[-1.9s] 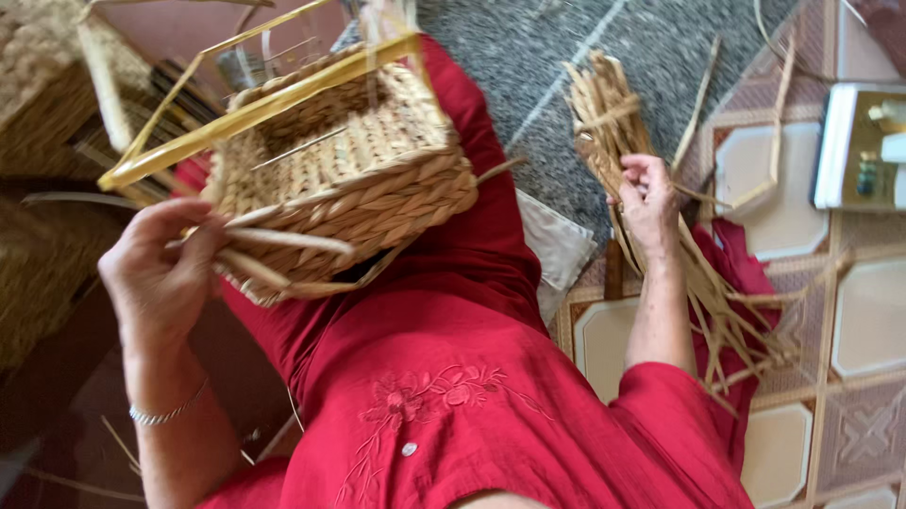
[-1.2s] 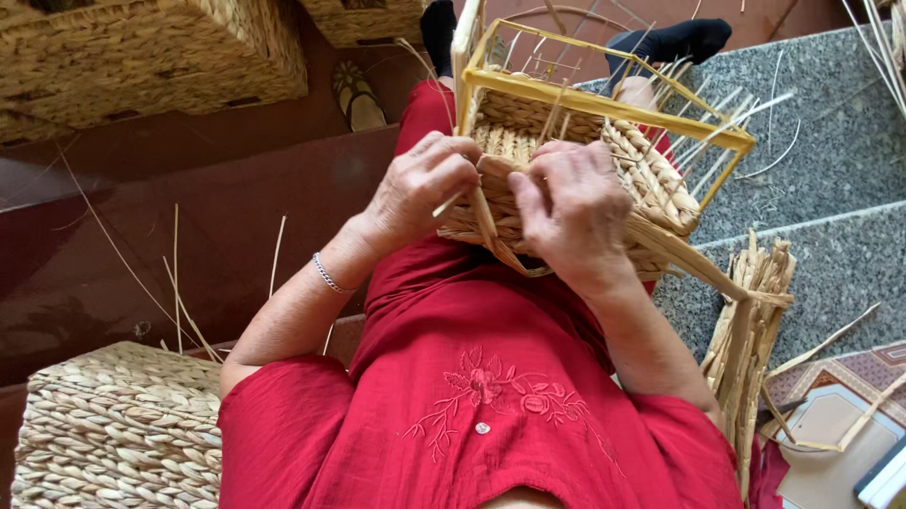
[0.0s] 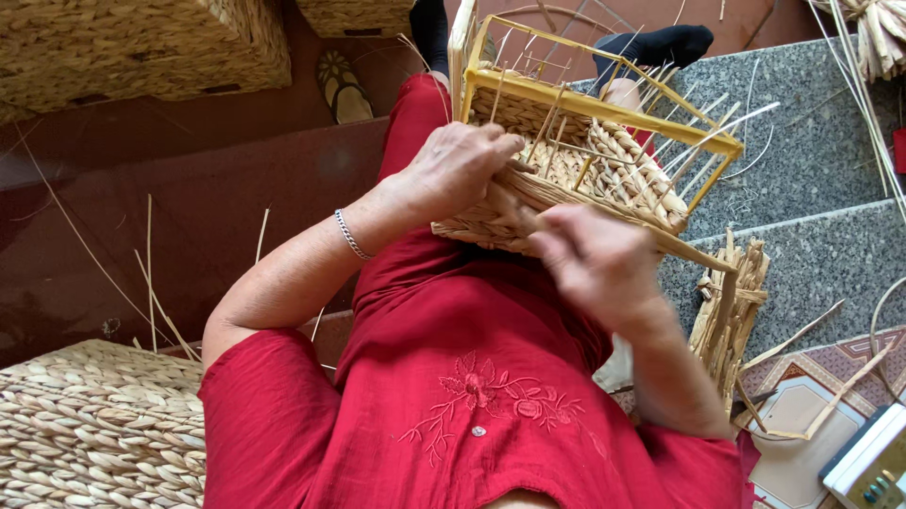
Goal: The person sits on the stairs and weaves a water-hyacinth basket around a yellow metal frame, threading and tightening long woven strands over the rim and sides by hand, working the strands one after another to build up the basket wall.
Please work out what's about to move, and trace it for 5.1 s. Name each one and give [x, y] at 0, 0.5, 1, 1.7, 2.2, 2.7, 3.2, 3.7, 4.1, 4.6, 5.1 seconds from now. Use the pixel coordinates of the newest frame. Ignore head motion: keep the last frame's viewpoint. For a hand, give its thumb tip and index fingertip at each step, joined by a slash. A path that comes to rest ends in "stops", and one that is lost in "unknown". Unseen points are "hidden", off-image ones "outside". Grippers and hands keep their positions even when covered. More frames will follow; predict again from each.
woven basket with yellow metal frame: [580, 158] [569, 162] [569, 155] [572, 161] [565, 160] [564, 166] [565, 162] [565, 159] [561, 160] stops
brownish water-hyacinth strand: [521, 215] [578, 143] [559, 88] [628, 105] [646, 107] [639, 243] [654, 237] [631, 220] hidden hidden hidden
wide tan water-hyacinth strand: [679, 247] [587, 220] [671, 271] [538, 221] [520, 223] [581, 262] [585, 263] [544, 228] [685, 255] [700, 227] [674, 262]
left hand: [506, 182]/[516, 143] [494, 173]/[504, 156] [497, 152]/[496, 133] [525, 170]/[523, 159] [501, 167]/[497, 162] [520, 152]/[518, 94] [513, 152]/[518, 145] [504, 178]/[543, 154] [523, 202]/[534, 174] [511, 202]/[522, 177] [542, 151]/[528, 145]
right hand: [535, 236]/[545, 218] [610, 145]/[646, 144] [526, 153]/[531, 150] [557, 163]/[580, 137] [539, 185]/[566, 194] [647, 248]/[670, 267] [676, 260]/[716, 259] [541, 246]/[551, 221] [564, 185]/[560, 179] [548, 176]/[569, 168] [546, 180]/[563, 203]

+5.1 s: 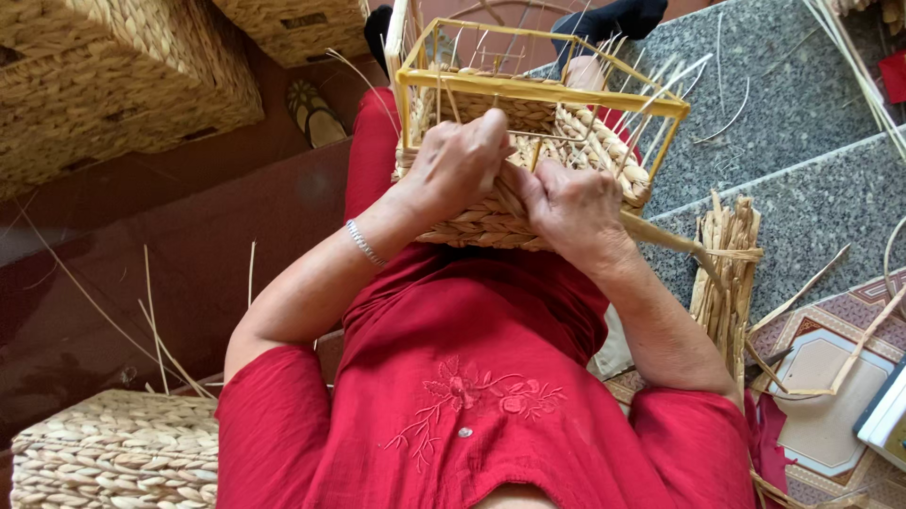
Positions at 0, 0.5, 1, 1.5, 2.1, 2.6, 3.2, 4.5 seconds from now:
woven basket with yellow metal frame: [524, 148] [531, 146] [530, 149] [530, 154] [519, 151] [516, 151] [517, 151] [487, 143]
brownish water-hyacinth strand: hidden hidden hidden hidden hidden [590, 78] [448, 87] [450, 102]
wide tan water-hyacinth strand: [658, 235] [665, 229] [691, 241] [693, 249] [699, 253] [668, 245] [663, 257] [564, 198]
left hand: [509, 145]/[494, 141] [516, 136]/[505, 128] [426, 89]/[423, 74] [476, 178]/[492, 154] [521, 175]/[524, 152] [503, 174]/[510, 147] [515, 195]/[517, 169] [375, 113]/[367, 137]
right hand: [519, 173]/[540, 193] [530, 196]/[545, 189] [549, 154]/[571, 154] [549, 159]/[569, 158] [551, 160]/[573, 150] [541, 159]/[542, 153] [554, 157]/[548, 143] [553, 130]/[549, 114]

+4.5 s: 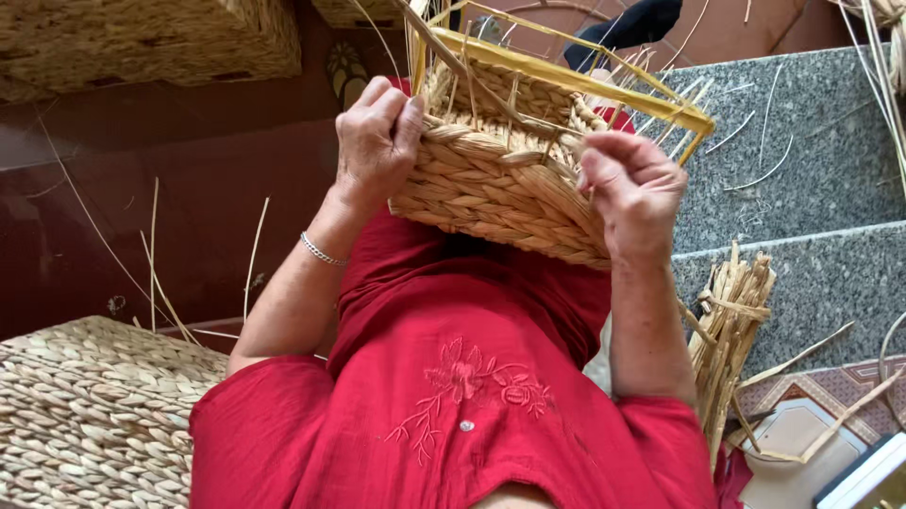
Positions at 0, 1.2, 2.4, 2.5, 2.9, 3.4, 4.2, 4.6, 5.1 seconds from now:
woven basket with yellow metal frame: [524, 148] [531, 155] [523, 151] [525, 150] [503, 146] [480, 129] [481, 124] [499, 141] [520, 146]
brownish water-hyacinth strand: [495, 99] [539, 151] [615, 199] [656, 216] [658, 253] [596, 202] [595, 196] [621, 215] [617, 212]
wide tan water-hyacinth strand: [587, 219] [588, 232] [586, 233] [586, 234] [581, 239] [528, 268] [540, 287] [559, 328] [555, 314]
long water-hyacinth strand: hidden hidden hidden hidden hidden hidden [672, 421] [800, 378] [695, 306]
left hand: [418, 94]/[405, 117] [420, 120]/[409, 132] [515, 161]/[504, 145] [501, 155]/[500, 147] [491, 152]/[478, 154] [465, 189]/[488, 182] [457, 197]/[490, 183] [487, 229]/[514, 212] [498, 237]/[512, 209]
right hand: [592, 150]/[592, 133] [609, 186]/[594, 196] [695, 207]/[677, 214] [713, 207]/[691, 208] [696, 246]/[673, 237] [582, 359]/[583, 367] [661, 354]/[661, 357] [788, 391]/[793, 396] [599, 221]/[605, 217]

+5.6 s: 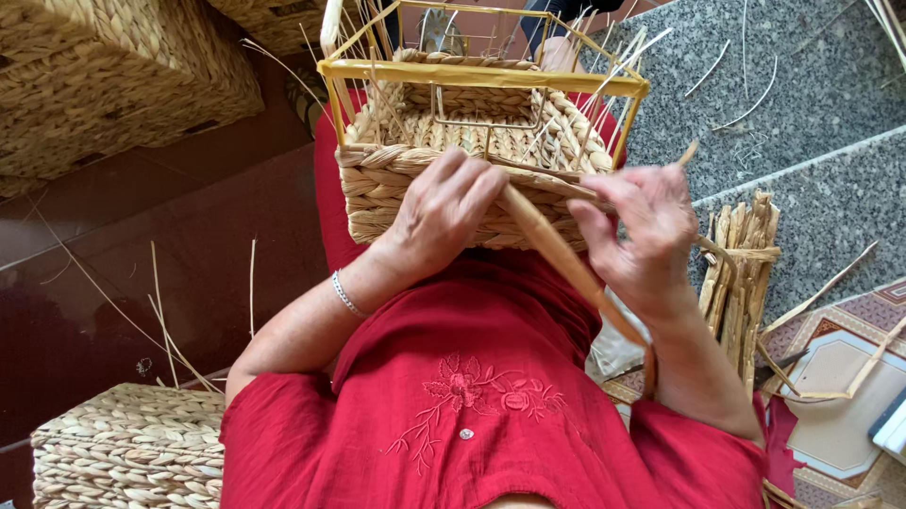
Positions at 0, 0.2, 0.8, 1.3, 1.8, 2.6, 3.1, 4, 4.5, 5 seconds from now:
brownish water-hyacinth strand: [587, 181] [621, 180] [585, 226] [579, 234] [564, 252] [551, 228] [599, 156] [623, 147] [701, 203] [639, 187]
wide tan water-hyacinth strand: [566, 262] [578, 220] [563, 130] [689, 145] [559, 192] [643, 197] [605, 183] [621, 216] [561, 193] [575, 209]
long water-hyacinth strand: [708, 247] [706, 245] [636, 244] [608, 253] [592, 273] [564, 244] [747, 141] [763, 107] [708, 164] [689, 163]
left hand: [486, 195]/[499, 170] [493, 176]/[510, 151] [529, 192]/[503, 168] [499, 192]/[510, 176] [517, 149]/[510, 144] [506, 144]/[509, 92] [513, 164]/[532, 139] [538, 168]/[549, 140] [516, 195]/[524, 178] [542, 153]/[538, 97]
right hand: [574, 199]/[591, 183] [585, 253]/[593, 216] [601, 98]/[609, 98] [531, 168]/[573, 137] [561, 188]/[580, 189] [559, 259]/[574, 235] [622, 161]/[642, 153] [647, 146]/[658, 127] [547, 157]/[587, 160] [600, 217]/[635, 204]

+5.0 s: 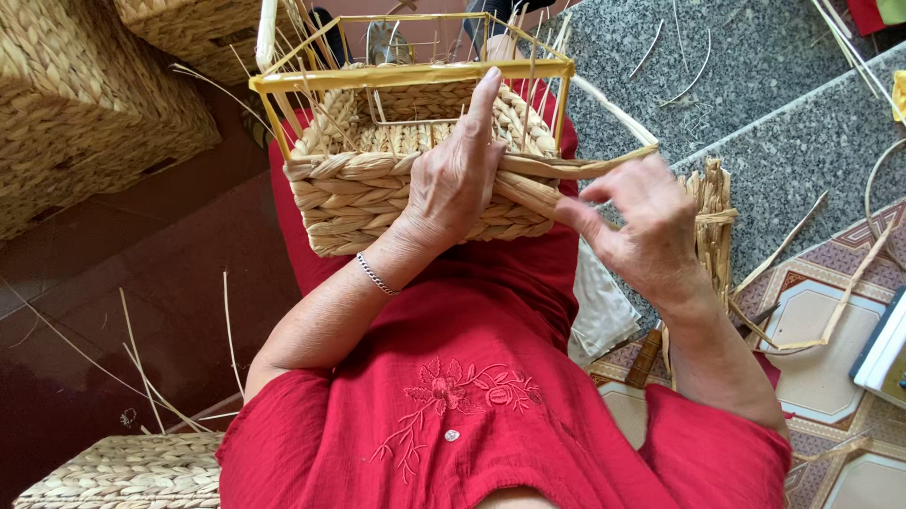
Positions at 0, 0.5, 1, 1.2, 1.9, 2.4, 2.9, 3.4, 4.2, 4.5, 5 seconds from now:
woven basket with yellow metal frame: [418, 144] [416, 142] [420, 142] [418, 141] [419, 142] [416, 139] [414, 144] [411, 141] [409, 146] [406, 145] [391, 146]
wide tan water-hyacinth strand: [538, 198] [602, 152] [594, 95] [614, 86] [600, 60] [491, 49] [624, 74] [570, 141] [586, 169] [590, 169] [521, 166]
long water-hyacinth strand: [637, 139] [609, 109] [632, 140] [632, 135] [619, 120] [611, 110] [609, 142] [555, 201] [552, 209] [594, 203] [527, 10]
left hand: [498, 149]/[485, 95] [507, 186]/[517, 155] [499, 155]/[498, 141] [501, 155]/[499, 141] [508, 165]/[504, 141] [493, 147]/[484, 121] [518, 186]/[539, 139] [504, 193]/[503, 183] [510, 160]/[527, 121] [509, 157]/[530, 122] [492, 146]/[486, 110]
right hand: [564, 203]/[594, 186] [606, 142]/[612, 140] [573, 161]/[596, 154] [520, 151]/[533, 138] [557, 144]/[560, 109] [525, 118]/[532, 100] [521, 198]/[518, 194] [527, 145]/[568, 141] [546, 221]/[563, 186] [609, 217]/[612, 199] [557, 114]/[567, 101]

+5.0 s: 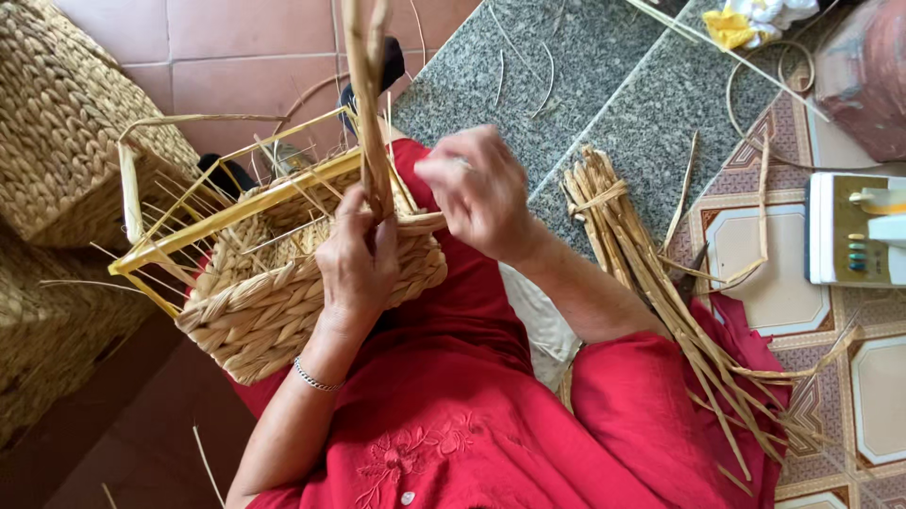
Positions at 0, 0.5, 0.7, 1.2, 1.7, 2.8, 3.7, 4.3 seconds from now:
woven basket with yellow metal frame: [297, 254] [307, 245] [314, 240] [326, 241] [329, 234] [311, 243] stops
wide tan water-hyacinth strand: [422, 222] [452, 215] [461, 213] [467, 220] [467, 210] [461, 166] [468, 272] [473, 267]
long water-hyacinth strand: [365, 99] [358, 97] [357, 105] [367, 129] [514, 152] [206, 333] [434, 413] [343, 398]
left hand: [390, 215]/[369, 190] [412, 208]/[403, 173] [425, 211]/[414, 177] [269, 278]/[259, 260] [202, 278]/[216, 272] [367, 231]/[402, 233] [438, 284]/[463, 247] [402, 190]/[375, 147]
right hand: [423, 172]/[422, 161] [416, 163]/[395, 146] [420, 161]/[399, 147] [474, 151]/[457, 158] [544, 120]/[521, 135] [451, 218]/[448, 199] [428, 178]/[426, 152] [425, 177]/[411, 171]

